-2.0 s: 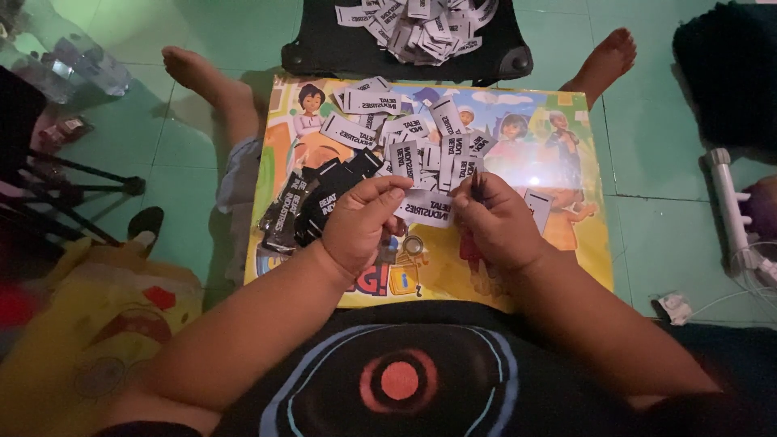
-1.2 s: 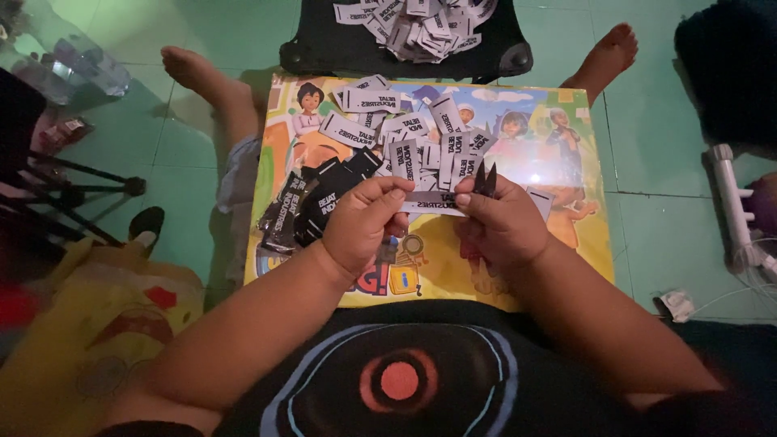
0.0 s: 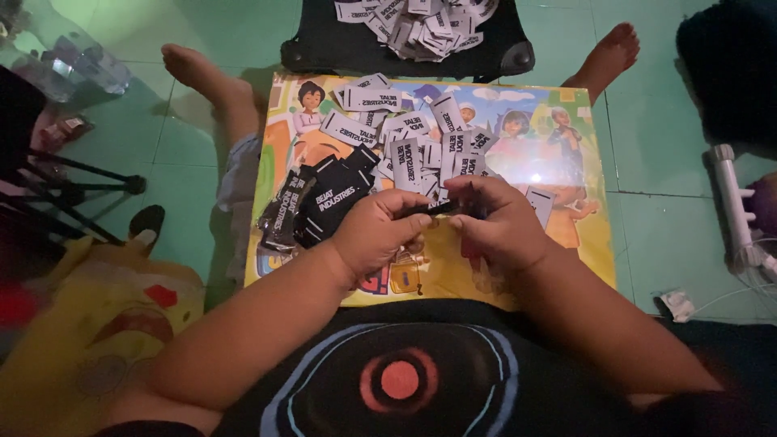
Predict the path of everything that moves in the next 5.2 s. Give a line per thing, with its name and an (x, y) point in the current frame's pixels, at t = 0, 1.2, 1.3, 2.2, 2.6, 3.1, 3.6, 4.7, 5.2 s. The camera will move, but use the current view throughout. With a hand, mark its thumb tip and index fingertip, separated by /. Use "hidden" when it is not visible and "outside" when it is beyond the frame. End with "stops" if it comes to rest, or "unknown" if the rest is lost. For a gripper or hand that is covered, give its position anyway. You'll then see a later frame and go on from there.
black thread snips: (467, 204) (469, 190) (473, 191) (516, 163) (484, 184) (463, 202) (447, 212) (438, 220) (438, 221)
black and white woven label: (435, 209) (447, 204) (445, 206) (438, 217) (431, 219) (433, 216) (418, 218) (416, 222) (415, 224)
left hand: (427, 222)/(432, 204) (431, 218)/(437, 212) (433, 221)/(436, 213) (433, 227)/(443, 237) (422, 217)/(431, 236) (433, 229)/(439, 231) (423, 215)/(426, 214) stops
right hand: (455, 218)/(451, 186) (443, 207)/(440, 201) (448, 203)/(444, 202) (485, 172)/(488, 188) (458, 202)/(457, 181) (439, 216)/(441, 211) (455, 213)/(430, 204) (433, 225)/(425, 213) (435, 228)/(426, 218)

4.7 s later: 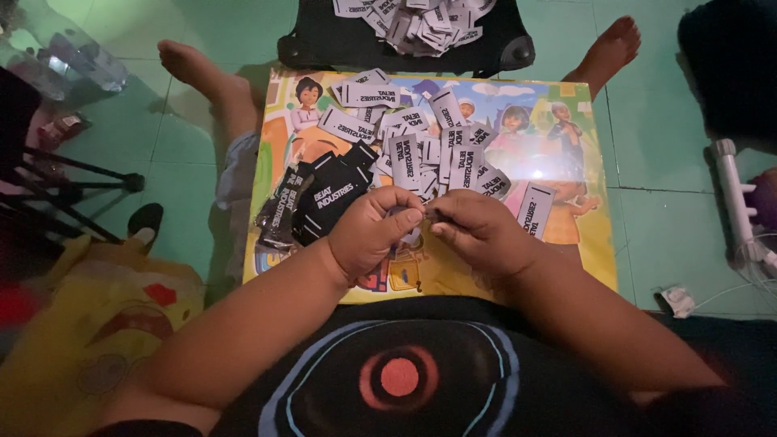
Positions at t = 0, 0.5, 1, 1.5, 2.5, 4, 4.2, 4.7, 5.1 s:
black thread snips: (438, 217) (438, 219) (437, 218) (438, 218) (462, 216) (535, 133) (567, 141) (446, 224) (423, 247)
black and white woven label: (415, 220) (415, 222) (415, 222) (415, 223) (416, 221) (485, 138) stops
left hand: (419, 210)/(423, 210) (420, 210)/(425, 210) (420, 213)/(427, 213) (419, 212)/(424, 213) (424, 208)/(426, 212) (434, 239)/(446, 242) (446, 265)/(442, 269) (427, 278)/(425, 260) (342, 201)/(334, 174)
right hand: (433, 222)/(424, 211) (434, 225)/(426, 215) (435, 225)/(423, 216) (434, 223)/(428, 215) (446, 230)/(444, 203) (500, 134)/(527, 108) (532, 139)/(547, 118) (437, 226)/(433, 221) (422, 254)/(419, 240)

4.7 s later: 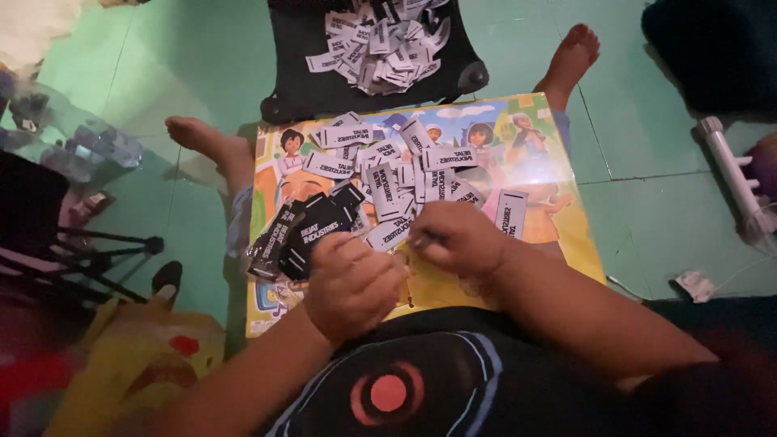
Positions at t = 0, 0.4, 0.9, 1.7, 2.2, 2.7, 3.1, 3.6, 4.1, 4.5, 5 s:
black thread snips: (424, 240) (407, 265) (411, 259) (427, 199) (443, 196) (442, 196) (450, 193) (451, 193) (457, 195) stops
black and white woven label: (319, 228) (319, 228) (329, 206) (401, 238) (402, 228) (398, 224) (394, 218) (395, 218) (398, 218) stops
left hand: (405, 291)/(401, 275) (329, 234)/(320, 211) (318, 221)/(319, 219) (392, 233)/(401, 227) (401, 240)/(396, 214) (372, 218)/(374, 216) (367, 215)/(371, 212) (366, 217)/(368, 220) (369, 219)/(370, 226) (370, 220)/(371, 229) (360, 219)/(374, 225)
right hand: (416, 243)/(412, 239) (408, 272)/(403, 259) (406, 262)/(405, 257) (420, 209)/(403, 207) (418, 215)/(419, 210) (419, 219)/(421, 218) (420, 216)/(420, 219) (429, 206)/(426, 207) (431, 206)/(426, 202) (434, 206)/(428, 200) (441, 203)/(430, 198)

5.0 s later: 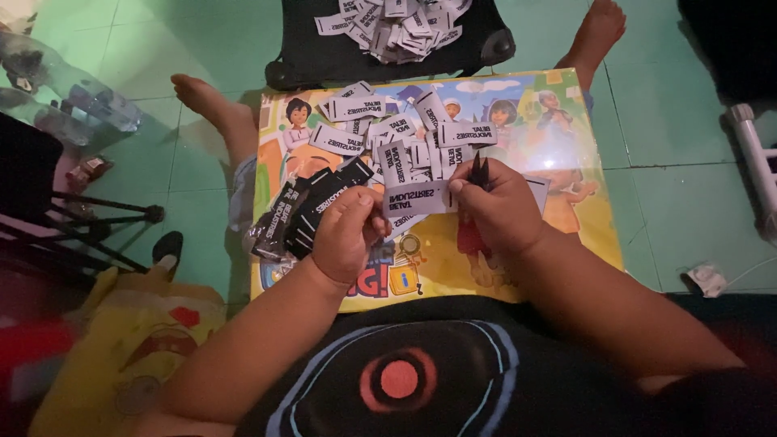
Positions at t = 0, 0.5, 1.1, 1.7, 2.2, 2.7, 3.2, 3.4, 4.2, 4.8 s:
black thread snips: (478, 172) (479, 172) (475, 173) (479, 174) (478, 170) (451, 196) (427, 212) stops
black and white woven label: (416, 198) (417, 201) (418, 205) (416, 203) (416, 199) (413, 227) (386, 224) stops
left hand: (370, 199)/(385, 205) (385, 207)/(388, 211) (388, 205)/(390, 206) (386, 201)/(384, 207) (374, 196)/(381, 194) (417, 240)/(417, 221) (396, 206)/(397, 207) stops
right hand: (459, 186)/(447, 180) (455, 189)/(445, 183) (448, 189)/(443, 186) (448, 189)/(445, 183) (450, 186)/(445, 183) (431, 209)/(423, 204) (438, 209)/(418, 205) (438, 211)/(417, 208) (429, 220)/(413, 209) (433, 228)/(419, 225)

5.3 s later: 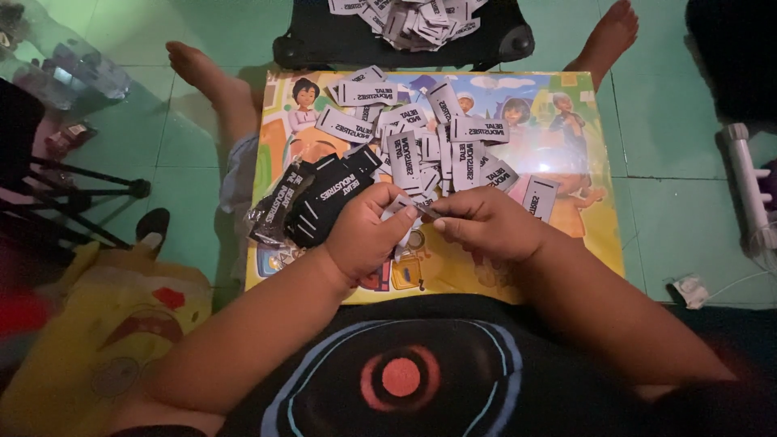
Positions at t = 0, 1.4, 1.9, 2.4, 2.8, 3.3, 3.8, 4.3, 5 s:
black thread snips: (431, 214) (512, 149) (441, 208) (432, 219) (428, 220) (426, 220) (429, 222) (445, 217) (472, 192)
black and white woven label: (403, 214) hidden (448, 156) stops
black and white woven label: hidden hidden (348, 192) (348, 192) (348, 192) (348, 192) (346, 194) (369, 190) (440, 204)
left hand: (414, 209)/(415, 207) (363, 205)/(346, 175) (324, 204)/(312, 184) (331, 205)/(322, 183) (320, 214)/(313, 191) (315, 208)/(306, 192) (312, 194)/(308, 194) (328, 178)/(336, 177) (421, 193)/(432, 180)
right hand: (438, 225)/(426, 217) (476, 163)/(492, 157) (434, 220)/(435, 208) (429, 232)/(430, 221) (425, 230)/(425, 221) (422, 231)/(428, 220) (423, 231)/(426, 222) (433, 223)/(434, 214) (442, 206)/(450, 188)

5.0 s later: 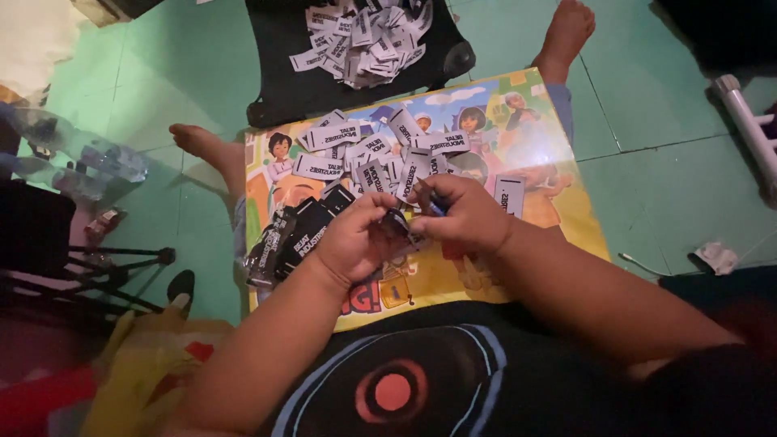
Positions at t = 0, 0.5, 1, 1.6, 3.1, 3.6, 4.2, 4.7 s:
black thread snips: (435, 204) (431, 200) (432, 196) (456, 173) (426, 204) (410, 207) stops
black and white woven label: (398, 222) (417, 223) (398, 201) (401, 189) (385, 212) (378, 212) stops
left hand: (390, 214)/(398, 201) (405, 224)/(402, 205) (380, 200)/(381, 200) (377, 203)/(378, 199) (392, 214)/(382, 201) (394, 213)/(390, 204) (396, 211)/(395, 207) (395, 212)/(395, 207)
right hand: (409, 223)/(415, 204) (424, 210)/(422, 214) (420, 212)/(420, 215) (437, 192)/(431, 190) (419, 211)/(406, 191) (419, 210)/(402, 201) (421, 206)/(406, 206) (422, 209)/(407, 207)

